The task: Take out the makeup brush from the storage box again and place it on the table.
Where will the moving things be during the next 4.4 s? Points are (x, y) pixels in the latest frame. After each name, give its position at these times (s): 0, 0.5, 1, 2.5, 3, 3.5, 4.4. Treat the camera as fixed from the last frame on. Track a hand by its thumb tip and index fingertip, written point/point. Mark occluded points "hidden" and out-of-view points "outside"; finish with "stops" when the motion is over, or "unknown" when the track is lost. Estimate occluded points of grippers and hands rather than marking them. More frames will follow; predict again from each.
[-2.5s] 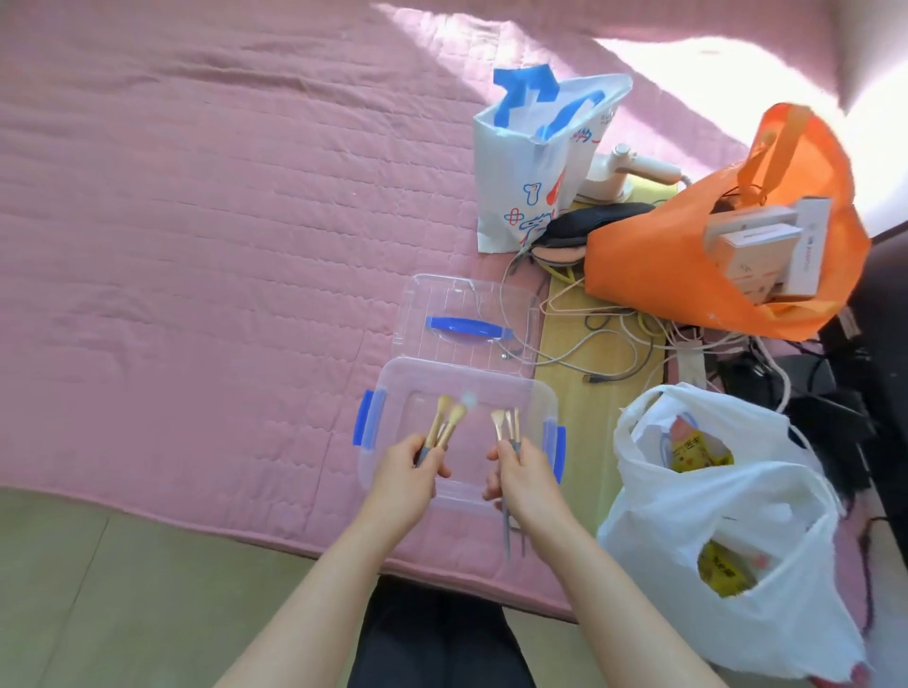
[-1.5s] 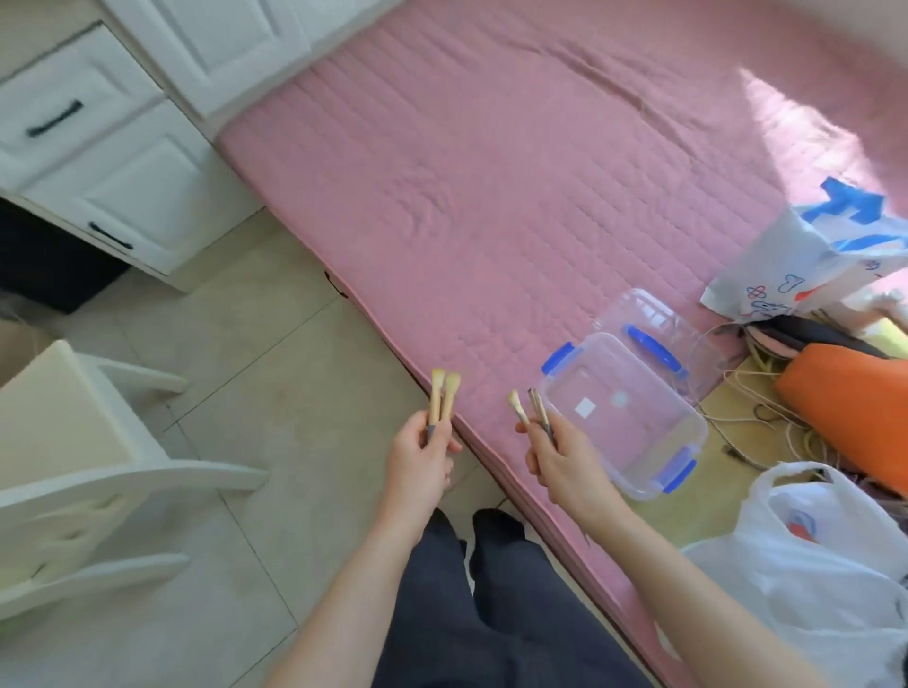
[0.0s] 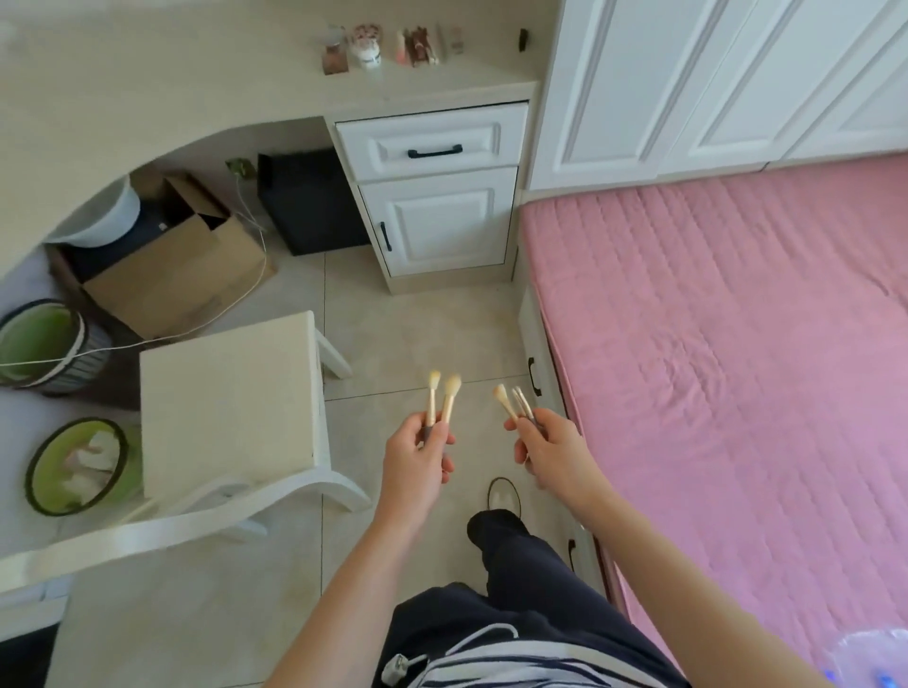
bunch of large gray-handled makeup brushes: (438, 410) (428, 283) (363, 148) (438, 29) (478, 28) (485, 30) (491, 16)
bunch of thin gray-handled makeup brushes: (522, 414) (499, 278) (431, 163) (482, 33) (514, 18) (517, 25) (511, 12)
left hand: (440, 419)/(450, 426) (431, 291)/(441, 295) (367, 154)/(373, 157) (436, 20)/(442, 27) (480, 24)/(481, 24) (486, 24)/(489, 27) (494, 17)/(499, 21)
right hand: (522, 419)/(507, 425) (502, 280)/(489, 292) (433, 164)/(427, 166) (479, 29)/(475, 34) (513, 22)/(512, 27) (519, 33)/(519, 35) (509, 17)/(510, 21)

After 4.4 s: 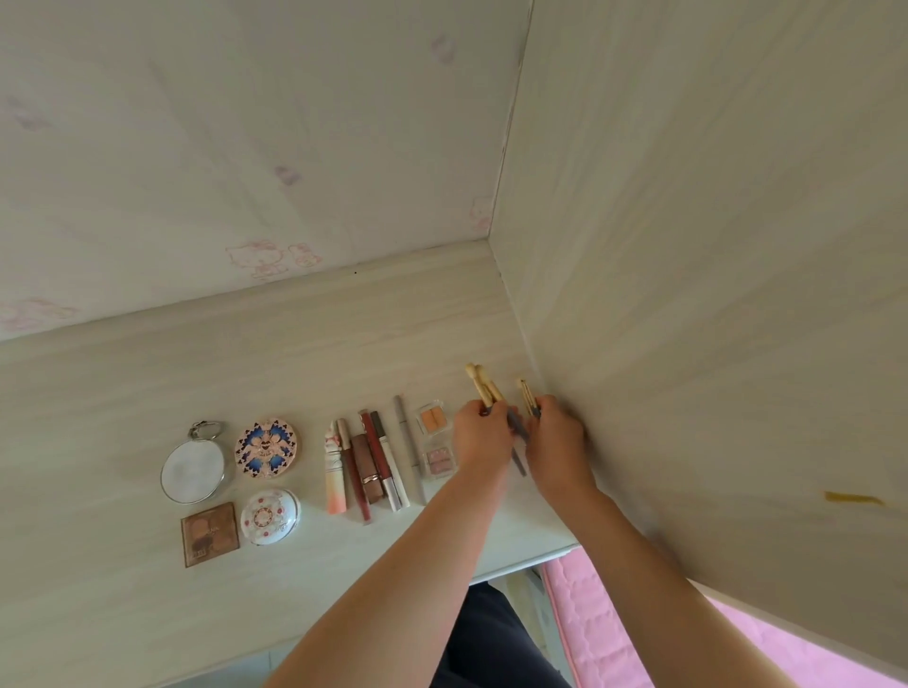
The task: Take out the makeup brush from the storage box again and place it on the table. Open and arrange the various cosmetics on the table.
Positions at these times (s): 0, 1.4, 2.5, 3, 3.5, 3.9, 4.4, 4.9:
bunch of large gray-handled makeup brushes: (495, 403) (496, 433) hidden (476, 439) stops
bunch of thin gray-handled makeup brushes: (532, 401) (518, 429) hidden (510, 434) stops
left hand: (502, 411)/(512, 415) (480, 419)/(478, 423) (368, 436)/(373, 428) (216, 489)/(221, 482) (120, 514)/(137, 498) (159, 492)/(157, 468) (182, 473)/(183, 429) (171, 479)/(176, 447)
right hand: (528, 410)/(531, 419) (533, 417)/(524, 407) (455, 419)/(456, 395) (333, 464)/(339, 436) (236, 504)/(250, 482) (202, 492)/(242, 458) (189, 477)/(238, 438) (181, 481)/(225, 443)

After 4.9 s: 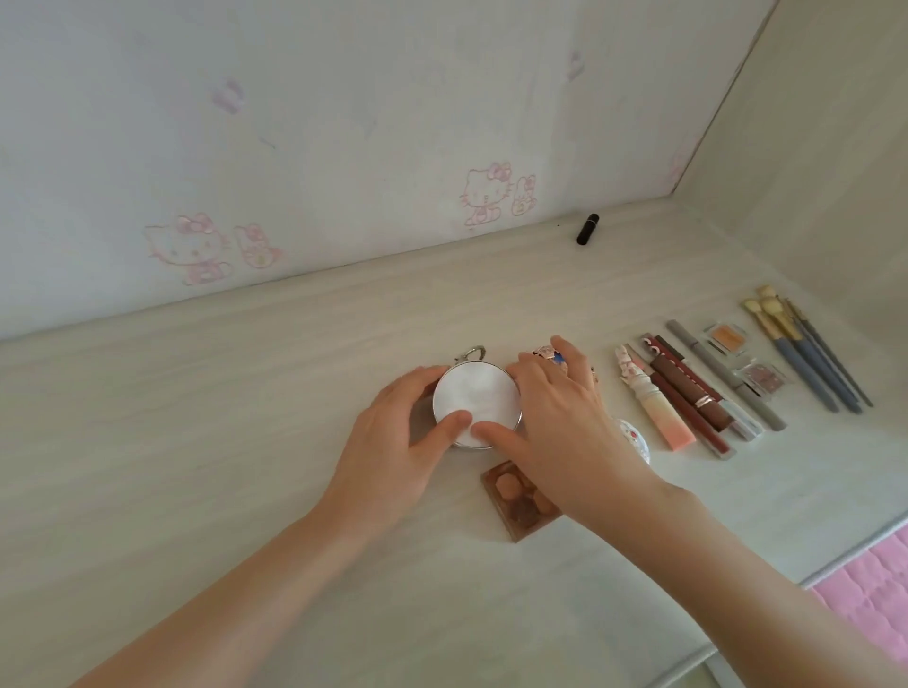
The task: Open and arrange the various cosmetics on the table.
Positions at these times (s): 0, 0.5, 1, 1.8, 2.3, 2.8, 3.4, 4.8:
round white and silver compact with ring: (477, 404) (447, 452) (291, 681) outside outside outside outside outside
left hand: (466, 411)/(461, 371) (429, 462)/(434, 415) (221, 681)/(238, 681) outside/(92, 680) outside/(66, 639) outside/(77, 652) outside/(63, 677) outside/(154, 637)
right hand: (470, 418)/(506, 373) (481, 431)/(485, 408) (337, 664)/(336, 645) outside/(32, 642) outside outside/(17, 646) outside outside

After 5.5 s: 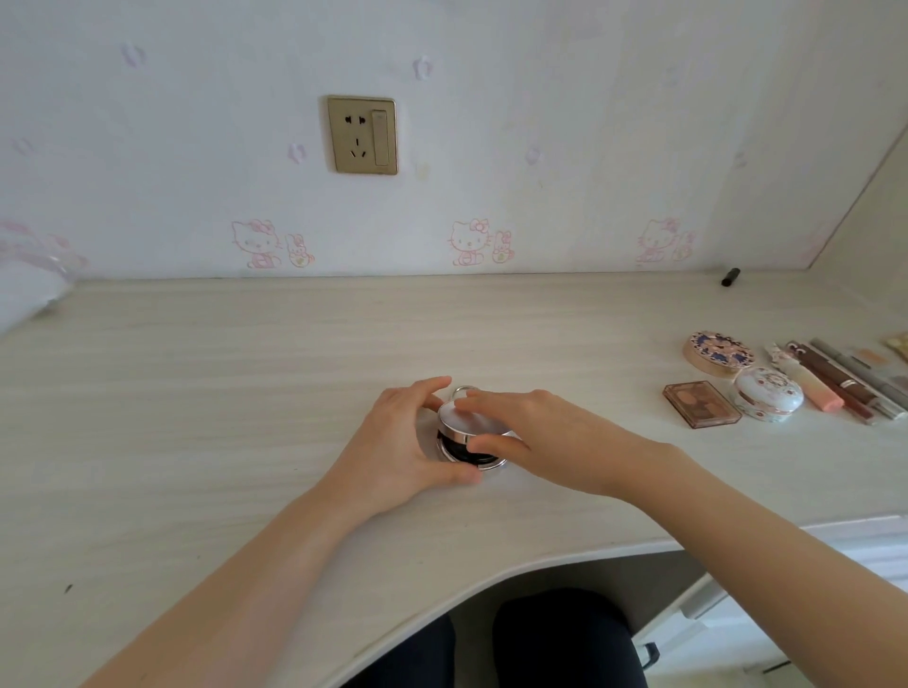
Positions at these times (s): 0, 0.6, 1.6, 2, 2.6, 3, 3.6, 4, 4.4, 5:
round white and silver compact with ring: (472, 434) (475, 432) (471, 422) (454, 390) (409, 328) (396, 312) stops
left hand: (482, 478)/(454, 375) (487, 477)/(447, 362) (473, 449)/(459, 394) (456, 410)/(441, 366) (407, 342)/(401, 312) (394, 323)/(388, 301) (400, 334)/(385, 302) (521, 355)/(518, 332) (653, 362)/(649, 352) (711, 342)/(670, 345)
right hand: (468, 436)/(458, 418) (474, 389)/(453, 386) (476, 450)/(492, 399) (461, 406)/(468, 366) (416, 337)/(424, 317) (405, 320)/(412, 303) (446, 338)/(452, 305) (585, 375)/(586, 344) (732, 358)/(727, 356) (717, 339)/(747, 354)

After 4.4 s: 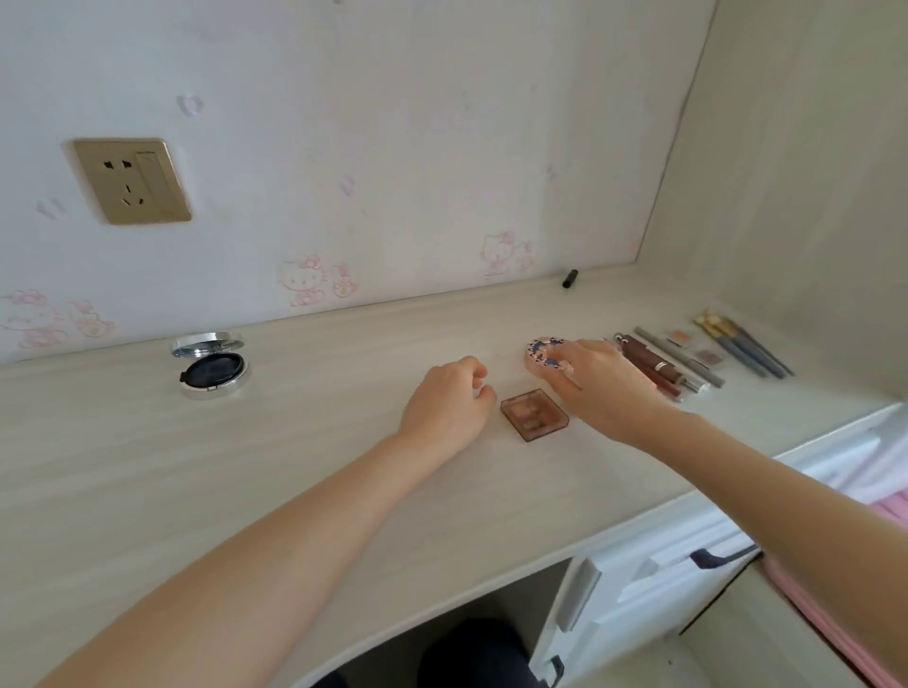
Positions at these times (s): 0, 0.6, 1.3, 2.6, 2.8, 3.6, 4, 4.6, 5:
rose-gold compact with blue patterned lid: (548, 355) (551, 353) (550, 350) (371, 422) (351, 435) (339, 434) (331, 433) (335, 438) (342, 447)
left hand: (483, 382)/(484, 370) (546, 347)/(517, 355) (546, 353)/(525, 340) (352, 417)/(352, 410) (324, 426)/(333, 420) (308, 423)/(344, 402) (301, 423)/(342, 405) (312, 445)/(305, 427) (320, 461)/(312, 433)
right hand: (550, 365)/(552, 362) (549, 344)/(581, 352) (551, 341)/(570, 329) (355, 455)/(364, 374) (330, 469)/(340, 385) (310, 468)/(321, 397) (328, 450)/(313, 395) (352, 388)/(339, 398) (341, 395)/(329, 399)

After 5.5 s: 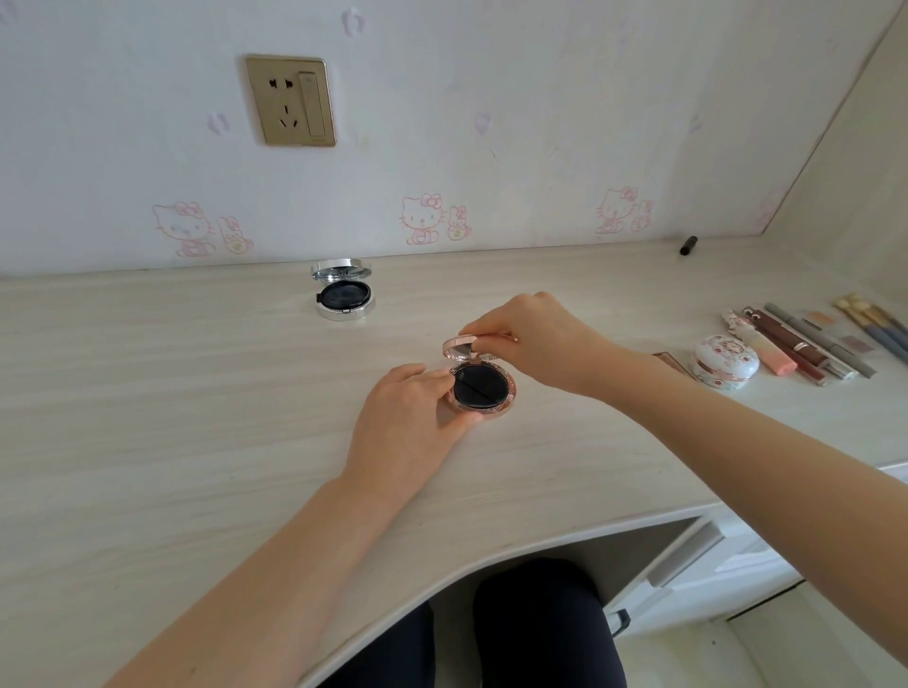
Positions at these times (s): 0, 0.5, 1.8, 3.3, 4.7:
rose-gold compact with blue patterned lid: (480, 383) (481, 381) (441, 328) (417, 285) (437, 291)
left hand: (481, 409)/(459, 369) (478, 411)/(456, 368) (444, 347)/(424, 332) (430, 318)/(423, 303) (724, 339)/(701, 361)
right hand: (476, 337)/(470, 344) (477, 325)/(460, 321) (454, 347)/(453, 323) (474, 321)/(468, 291) (740, 354)/(745, 347)

